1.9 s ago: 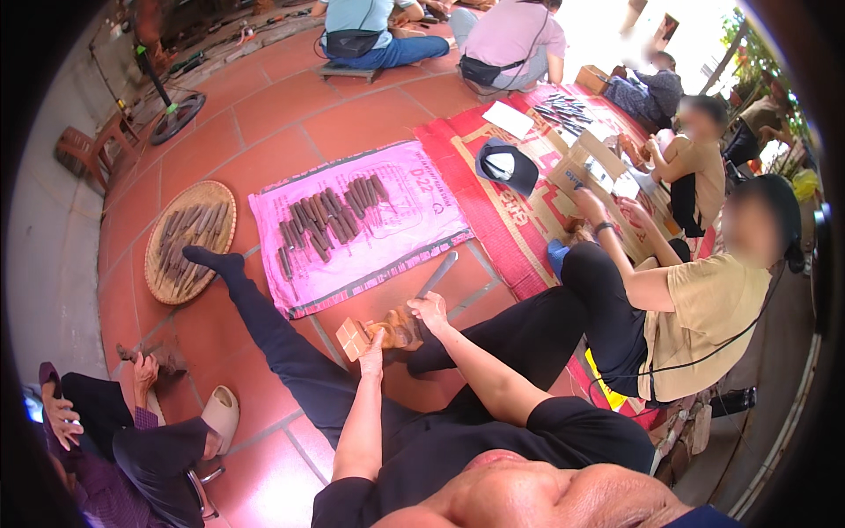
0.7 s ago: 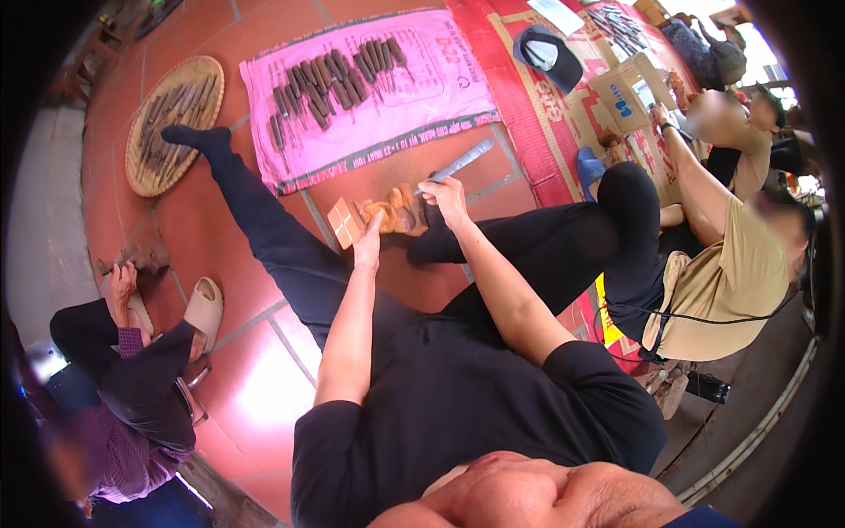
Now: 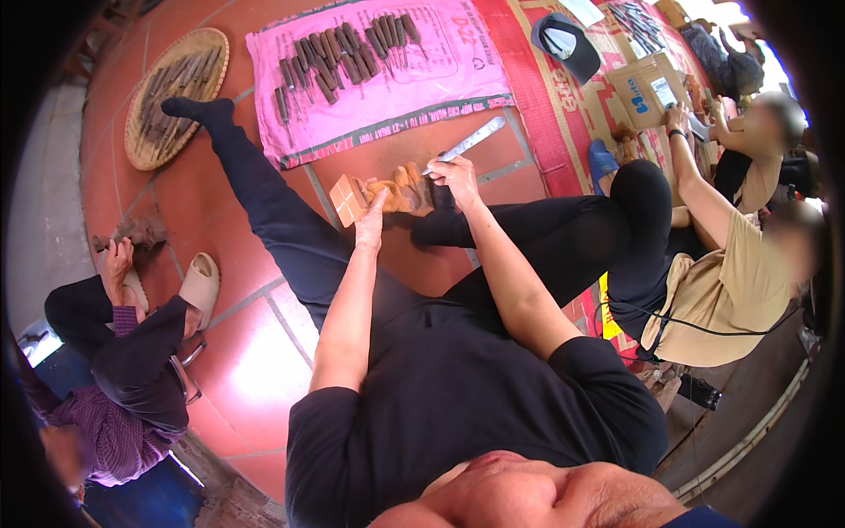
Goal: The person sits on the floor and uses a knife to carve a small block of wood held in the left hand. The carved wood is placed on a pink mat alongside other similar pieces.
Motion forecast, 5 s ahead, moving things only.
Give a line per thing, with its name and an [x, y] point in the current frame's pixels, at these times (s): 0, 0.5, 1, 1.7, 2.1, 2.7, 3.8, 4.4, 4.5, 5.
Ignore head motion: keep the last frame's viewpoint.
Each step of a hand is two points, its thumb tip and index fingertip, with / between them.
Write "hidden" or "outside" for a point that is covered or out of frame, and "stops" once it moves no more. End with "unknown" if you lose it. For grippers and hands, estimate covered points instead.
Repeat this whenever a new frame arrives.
long flat metal carving knife: [465, 145] [453, 148] [465, 143] [460, 145] [460, 144] [455, 144] [451, 139] [449, 131] [451, 132] [438, 130]

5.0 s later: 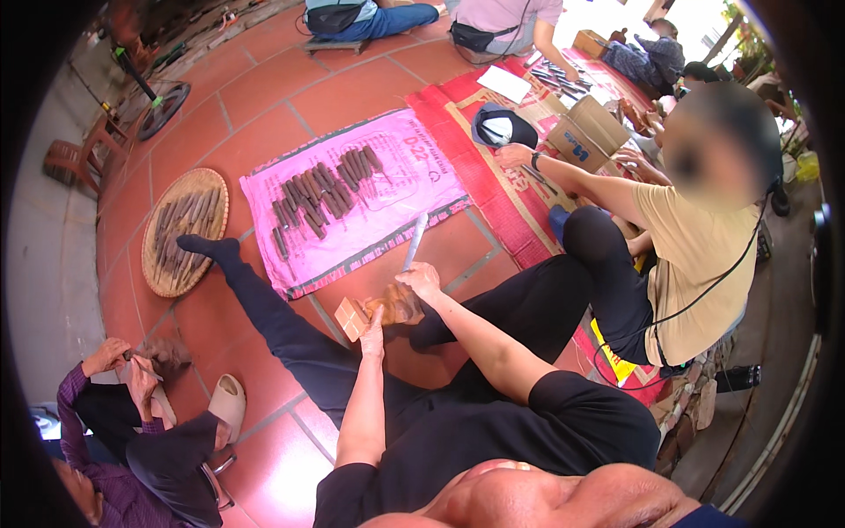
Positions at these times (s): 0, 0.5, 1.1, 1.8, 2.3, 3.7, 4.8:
carved wooden figurine with square base: [378, 310] [378, 312] [378, 312] [377, 313] [385, 321] hidden [399, 318]
long flat metal carving knife: [415, 246] [419, 238] [406, 239] [422, 235] [456, 243] stops
left hand: [381, 309]/[363, 298] [382, 308]/[365, 298] [383, 308]/[371, 300] [384, 310]/[370, 301] [396, 319]/[381, 303] unknown
right hand: [402, 275]/[405, 273] [403, 268]/[405, 268] [401, 271]/[403, 272] [406, 261]/[408, 264] [427, 261]/[427, 262] [428, 271]/[428, 269] [432, 266]/[433, 264]

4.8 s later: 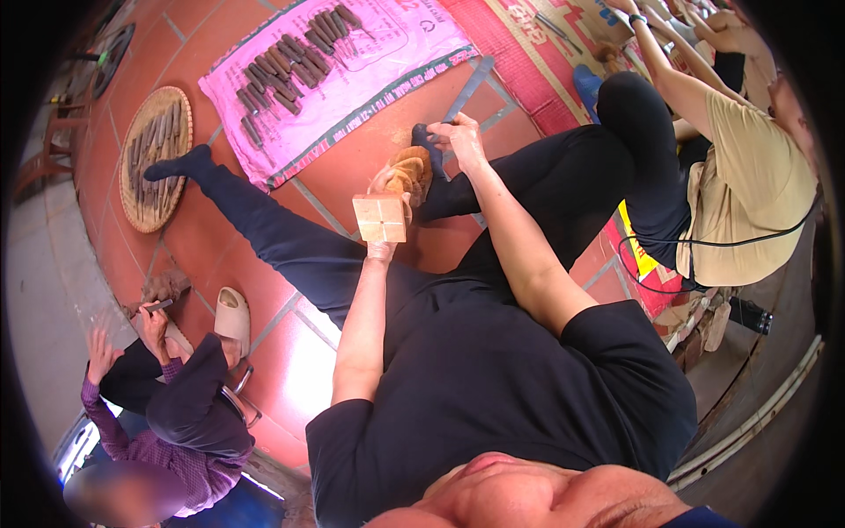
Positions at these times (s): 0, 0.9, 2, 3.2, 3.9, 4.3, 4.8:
long flat metal carving knife: [462, 98] [454, 102] [469, 102] [451, 111] [449, 112] [452, 114] [444, 114]
right hand: [431, 127]/[432, 124] [426, 132]/[430, 130] [433, 128]/[441, 129] [420, 137]/[424, 135] [417, 140]/[421, 138] [417, 140]/[422, 138] [412, 145]/[415, 142]

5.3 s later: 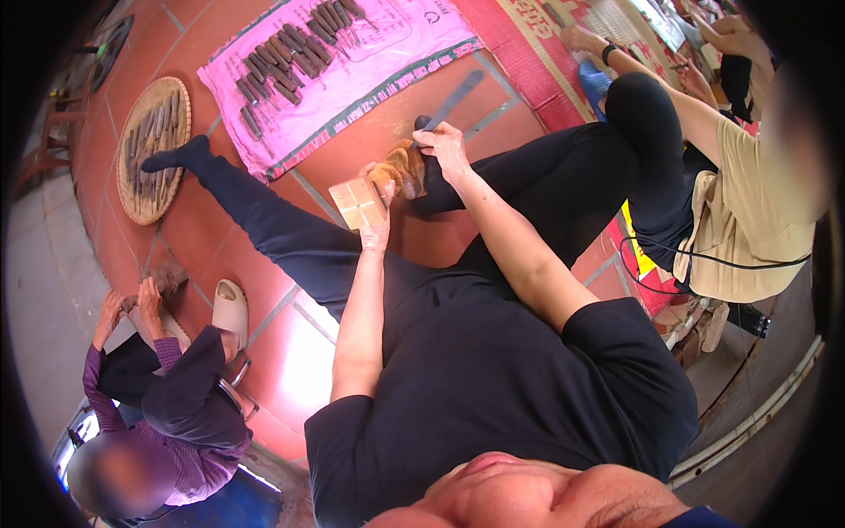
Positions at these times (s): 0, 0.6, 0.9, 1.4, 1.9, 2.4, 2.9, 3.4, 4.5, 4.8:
carved wooden figurine with square base: [379, 183] [377, 184] [379, 183] [376, 185] [378, 183] [376, 182] [378, 182] [380, 181] [389, 178] [393, 170]
long flat metal carving knife: [449, 104] [459, 103] [448, 106] [448, 107] [456, 103] [449, 106] [449, 102] [453, 99] [429, 96] [450, 91]

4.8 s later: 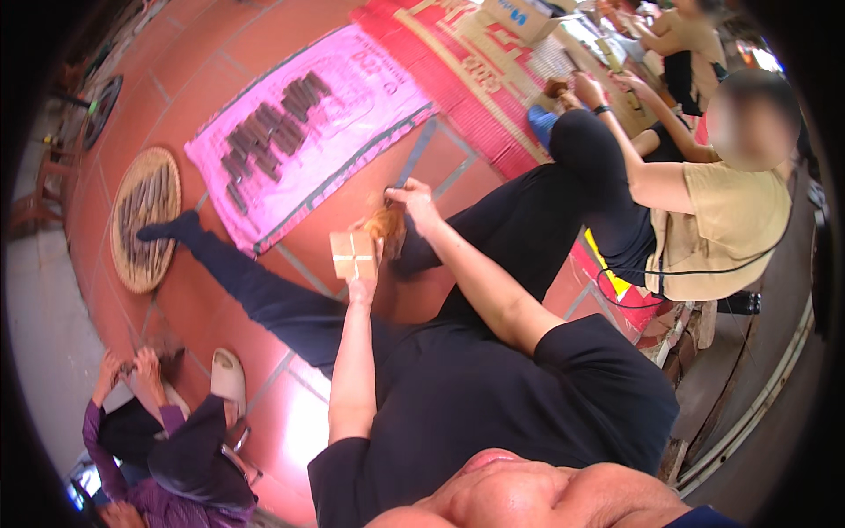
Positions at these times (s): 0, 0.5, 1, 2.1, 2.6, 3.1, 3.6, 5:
carved wooden figurine with square base: [370, 238] [374, 242] [392, 249] stops
long flat metal carving knife: [413, 158] [404, 161] [401, 161] [399, 159] [392, 160] [417, 149] [406, 154] [414, 151]
left hand: [377, 241]/[360, 224] [391, 240]/[373, 222] [407, 251]/[396, 229] [407, 254]/[397, 231] [407, 252]/[400, 230] [407, 254]/[398, 231] stops

